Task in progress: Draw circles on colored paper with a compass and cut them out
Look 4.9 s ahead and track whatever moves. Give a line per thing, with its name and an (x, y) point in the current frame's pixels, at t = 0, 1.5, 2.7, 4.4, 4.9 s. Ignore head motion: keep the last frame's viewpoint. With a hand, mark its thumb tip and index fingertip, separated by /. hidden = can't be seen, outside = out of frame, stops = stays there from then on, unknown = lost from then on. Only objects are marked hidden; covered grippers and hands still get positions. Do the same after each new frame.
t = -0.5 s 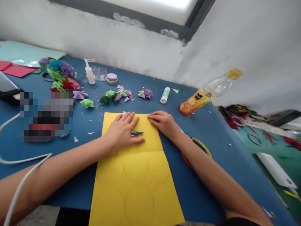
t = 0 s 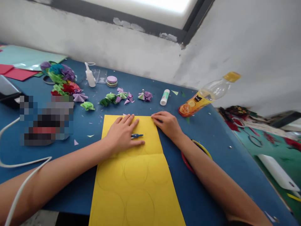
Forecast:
right hand: (152, 120)/(148, 120) (156, 121)/(154, 123) (158, 121)/(156, 122) (159, 117)/(155, 117) unknown

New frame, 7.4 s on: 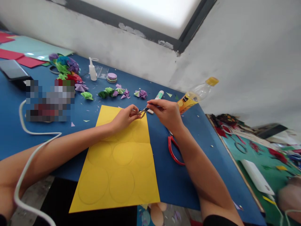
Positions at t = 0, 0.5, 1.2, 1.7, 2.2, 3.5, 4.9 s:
blue and silver drawing compass: (143, 112) (144, 116) (139, 112) (146, 112) (148, 112) (147, 111) (136, 113)
left hand: (141, 115)/(137, 113) (135, 104)/(136, 112) (131, 102)/(134, 109) (131, 102)/(134, 110) (131, 103)/(135, 110) (138, 117)/(144, 118) (129, 106)/(133, 105)
right hand: (147, 105)/(145, 103) (149, 109)/(143, 108) (143, 106)/(140, 103) (150, 104)/(144, 105) (152, 104)/(149, 105) (152, 105)/(146, 106) (138, 107)/(139, 110)

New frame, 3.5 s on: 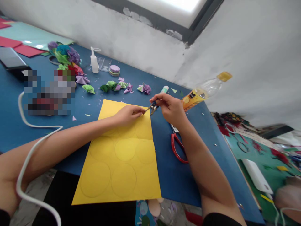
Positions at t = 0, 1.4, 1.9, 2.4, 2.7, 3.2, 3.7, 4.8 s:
blue and silver drawing compass: (152, 107) (140, 109) (148, 113) (145, 107) (142, 105) (142, 105) (152, 111) (187, 125)
left hand: (142, 113)/(147, 114) (132, 101)/(137, 100) stops
right hand: (158, 101)/(151, 101) (142, 102)/(144, 105) (155, 105)/(151, 107) (154, 100)/(149, 106) (151, 97)/(152, 103) (148, 93)/(151, 97) (160, 107)/(156, 107) (200, 129)/(203, 133)

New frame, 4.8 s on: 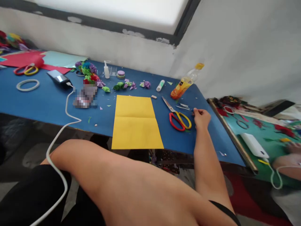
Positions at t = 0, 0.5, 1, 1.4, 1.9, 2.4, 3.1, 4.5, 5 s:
scissors with red and yellow handles: (173, 112) (173, 112) (172, 111) (173, 110) hidden hidden (133, 164) (130, 177) (128, 177)
right hand: (193, 108)/(195, 110) (200, 105)/(198, 107) (172, 117)/(178, 113) (175, 114)/(177, 119) unknown

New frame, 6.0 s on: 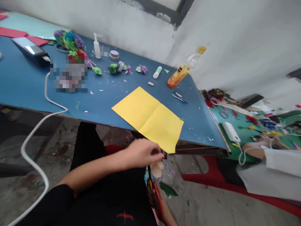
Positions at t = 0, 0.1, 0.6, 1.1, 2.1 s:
yellow paper sheet with drawn circles: (151, 116) (152, 114) (152, 116) (122, 99) (117, 106)
scissors with red and yellow handles: (150, 178) (150, 173) (145, 179) (131, 170) (128, 151)
left hand: (159, 150)/(156, 151) (140, 117)/(134, 114) (128, 102)/(125, 98) (106, 115)/(104, 119) (98, 122)/(97, 125)
right hand: (151, 184)/(148, 180) (149, 182)/(145, 180) (146, 187)/(140, 180) (131, 188)/(130, 178) (129, 165)/(130, 157)

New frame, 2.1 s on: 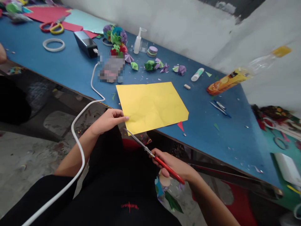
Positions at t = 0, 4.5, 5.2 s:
yellow paper sheet with drawn circles: (151, 106) (175, 128) (177, 141)
scissors with red and yellow handles: (151, 154) hidden (156, 179)
left hand: (130, 118)/(128, 121) (140, 138)/(132, 144) (139, 136)/(128, 138)

